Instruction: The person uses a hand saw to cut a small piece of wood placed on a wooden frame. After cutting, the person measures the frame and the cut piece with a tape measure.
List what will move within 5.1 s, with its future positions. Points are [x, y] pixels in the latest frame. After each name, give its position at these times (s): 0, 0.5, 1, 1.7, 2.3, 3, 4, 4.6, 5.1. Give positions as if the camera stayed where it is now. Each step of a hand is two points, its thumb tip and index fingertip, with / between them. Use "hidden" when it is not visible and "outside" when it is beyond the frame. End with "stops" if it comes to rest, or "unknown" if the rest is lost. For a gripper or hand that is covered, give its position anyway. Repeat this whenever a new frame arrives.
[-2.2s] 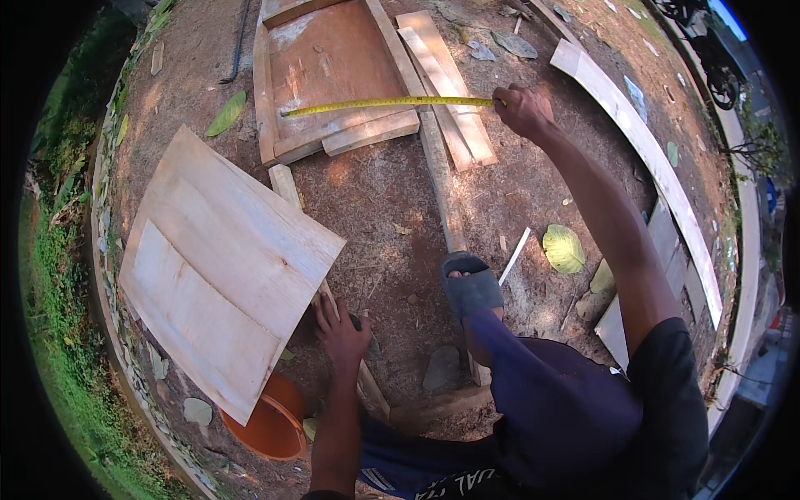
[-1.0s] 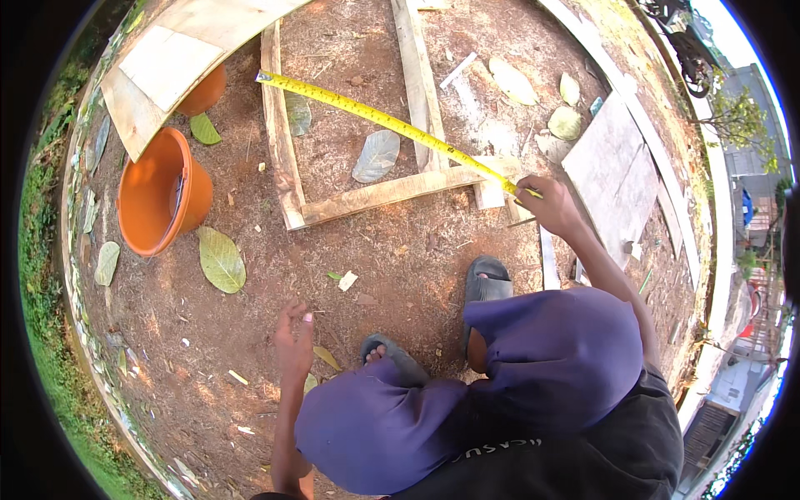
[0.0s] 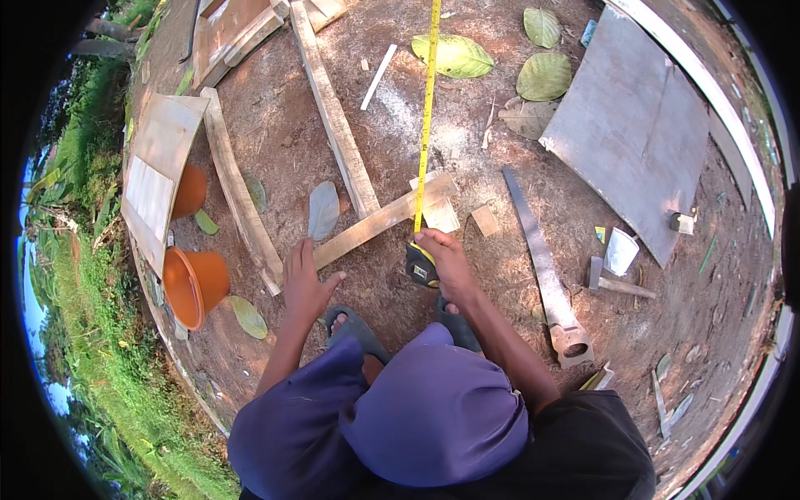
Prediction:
yellow and black tape measure: [421, 262] [511, 230] [476, 236] [466, 235] [459, 240] [452, 235] [442, 244] [489, 242] [490, 160]
short pale wood block: [436, 205] [436, 205] [436, 205] [436, 205] [458, 158] [458, 103] stops
left hand: [335, 275]/[314, 245] [349, 255]/[330, 233] [393, 185]/[352, 175] [385, 182]/[353, 151] [454, 174]/[447, 146] [373, 158]/[327, 139] [393, 153]/[359, 145] [359, 203]/[349, 195] [331, 254]/[321, 243]
right hand: [421, 237]/[414, 237] [512, 202]/[506, 198] [469, 205]/[464, 207] [469, 204]/[460, 204] [460, 210]/[453, 214] [447, 207]/[442, 210] [435, 218]/[432, 222] [475, 230]/[480, 228] [484, 165]/[485, 160]

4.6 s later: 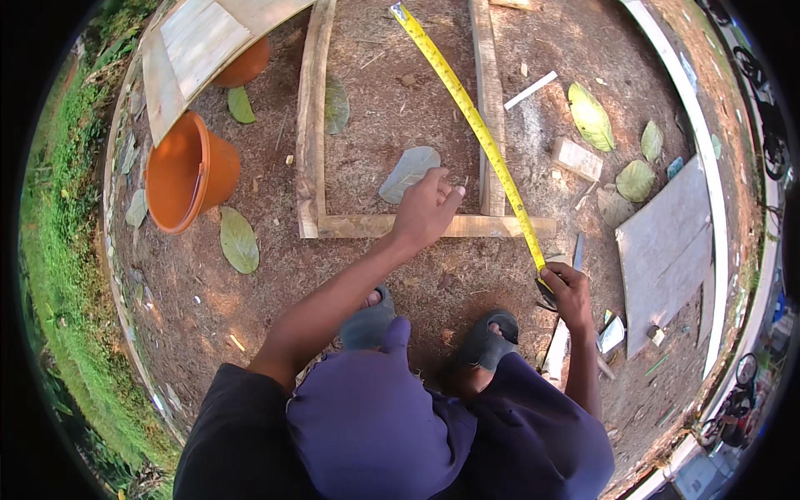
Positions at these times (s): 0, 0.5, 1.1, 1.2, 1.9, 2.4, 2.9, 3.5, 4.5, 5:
yellow and black tape measure: [548, 285] [582, 222] [563, 210] [561, 211] [559, 211] [550, 242] [543, 259] [537, 256] [527, 261] [523, 260]
long wooden beam: [489, 87] [489, 87] [489, 87] [489, 87] [489, 87] [487, 69] [490, 89] [491, 78] [495, 99] [495, 99]
short wooden crosspiece: [444, 226] [444, 226] [444, 226] [444, 226] [444, 226] [444, 226] [444, 221] [441, 222] [436, 222] [426, 223]
long wooden beam: [310, 119] [310, 119] [310, 119] [310, 119] [310, 119] [310, 119] [310, 119] [310, 119] [303, 83] [292, 90]
left hand: [462, 191]/[444, 173] [414, 229]/[410, 212] [399, 210]/[400, 201] [398, 209]/[400, 200] [461, 176]/[449, 156] [498, 153]/[464, 116] [504, 162]/[466, 126] [501, 162]/[468, 127] [304, 120]/[278, 106] [296, 116]/[271, 104]
right hand: [544, 270]/[542, 269] [576, 223]/[576, 218] [560, 211]/[560, 209] [559, 213]/[559, 211] [559, 213]/[556, 210] [552, 239]/[550, 239] [543, 259]/[539, 255] [535, 258]/[533, 254] [527, 260]/[524, 253] [521, 256]/[519, 249]

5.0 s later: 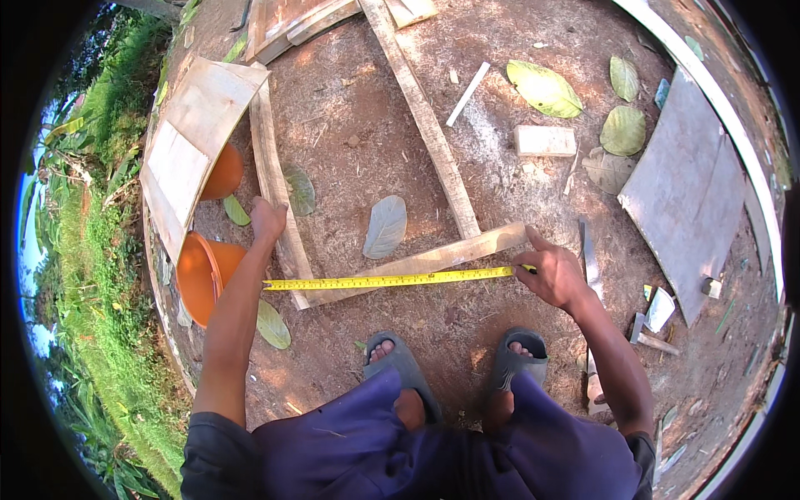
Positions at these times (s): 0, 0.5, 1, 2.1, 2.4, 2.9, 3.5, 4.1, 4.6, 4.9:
yellow and black tape measure: [522, 269] [544, 239] [534, 212] [523, 209] [523, 205] [522, 205] [532, 203] [556, 21] outside outside
long wooden beam: [270, 185] [274, 200] [277, 210] [279, 205] [278, 201] [277, 199] [283, 183] stops
left hand: [284, 204]/[261, 200] [286, 193]/[260, 184] [288, 212]/[266, 208] [284, 214]/[266, 206] [281, 212]/[267, 204] [279, 213]/[266, 205] [280, 168]/[252, 172] [295, 167]/[272, 163] [301, 170]/[273, 166] [301, 180]/[274, 178]
right hand: [518, 266]/[516, 258] [541, 239]/[539, 234] [530, 210]/[531, 209] [519, 205]/[521, 206] [519, 204]/[522, 203] [518, 202]/[521, 203] [529, 202]/[529, 201] [550, 26]/[550, 27] outside outside

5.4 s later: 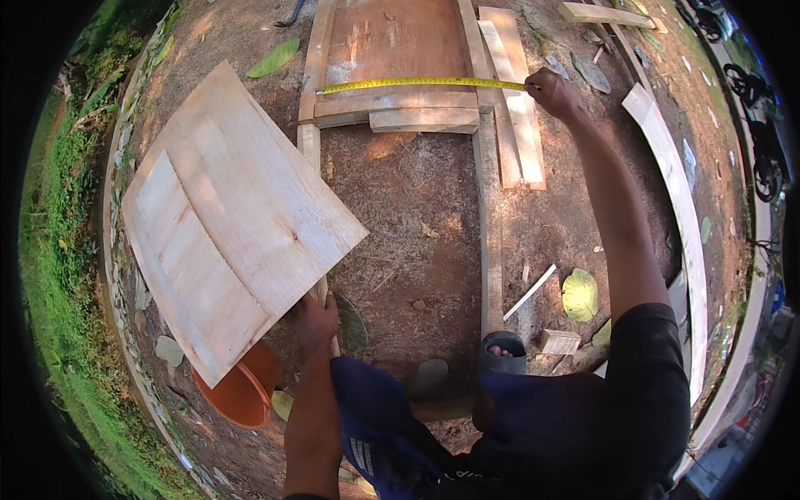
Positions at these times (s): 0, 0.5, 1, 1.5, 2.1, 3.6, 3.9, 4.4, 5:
yellow and black tape measure: [532, 86] [529, 87] [562, 104] [646, 252] [597, 354] [507, 379] [502, 377] [504, 381] [514, 384]
left hand: [329, 294]/[298, 284] [329, 294]/[295, 282] [330, 293]/[297, 276] [336, 277]/[303, 256] [310, 308]/[299, 296] [429, 390]/[424, 374] [422, 382]/[420, 371] [425, 387]/[424, 378] [439, 386]/[440, 379]
right hand: [527, 86]/[529, 85] [524, 86]/[526, 84] [558, 104]/[556, 103] [645, 252]/[641, 244] [589, 362]/[591, 347] [503, 380]/[504, 373] [499, 380]/[500, 372] [501, 382]/[502, 377] [511, 385]/[512, 379]

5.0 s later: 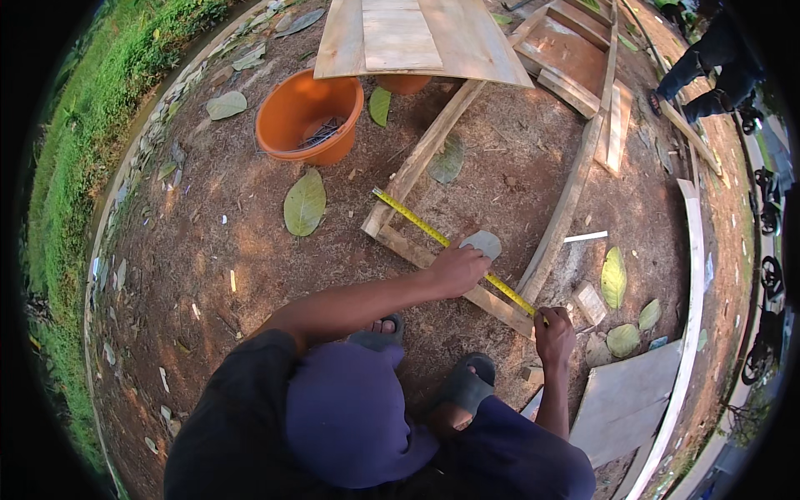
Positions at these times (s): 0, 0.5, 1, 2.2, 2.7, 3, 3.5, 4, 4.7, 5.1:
yellow and black tape measure: [541, 316] [550, 320] [560, 333] [550, 327] [546, 328] [547, 327] [545, 325] stops
long wooden beam: [569, 200] [569, 200] [569, 200] [569, 200] [569, 200] [569, 200] [569, 200] [569, 200] [547, 208] [551, 209]
left hand: [477, 270]/[480, 267] [483, 281]/[492, 276] [499, 296]/[505, 291] [485, 268]/[481, 265] [462, 269]/[457, 265] [462, 265]/[457, 262] [463, 264]/[457, 262] [522, 277]/[511, 242] [529, 289]/[541, 238] [528, 290]/[539, 239]
right hand: [540, 315]/[540, 312] [549, 316]/[549, 313] [558, 330]/[559, 327] [549, 324]/[548, 328] stops

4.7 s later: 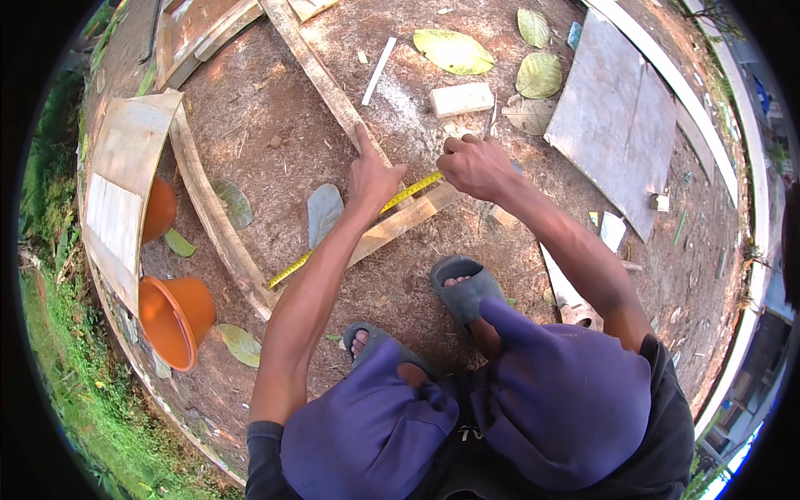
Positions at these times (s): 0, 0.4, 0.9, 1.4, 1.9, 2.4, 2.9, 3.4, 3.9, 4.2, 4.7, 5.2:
yellow and black tape measure: [448, 172] [448, 172] [448, 172] [448, 173] [449, 173] [446, 175] [450, 171] [451, 166] [456, 209] [440, 255] [484, 188] [513, 132]
long wooden beam: [335, 97] [334, 95] [333, 98] [333, 98] [334, 100] [330, 100] [311, 67] [317, 91] stops
left hand: [402, 170]/[352, 128] [401, 172]/[353, 130] [398, 173]/[350, 131] [397, 173]/[348, 131] [397, 173]/[351, 129] [396, 173]/[348, 130] [400, 171]/[352, 124] [382, 189]/[357, 177] [369, 235]/[363, 235] [392, 256]/[382, 251] [356, 233]/[353, 232] [371, 213]/[376, 204]
right hand: [447, 167]/[456, 169] [447, 167]/[456, 170] [445, 165]/[455, 168] [449, 167]/[455, 173] [447, 167]/[456, 170] [450, 171]/[454, 173] [449, 168]/[454, 171] [447, 164]/[451, 164] [448, 215]/[442, 201] [432, 268]/[428, 245] [480, 191]/[477, 187] [506, 132]/[504, 127]

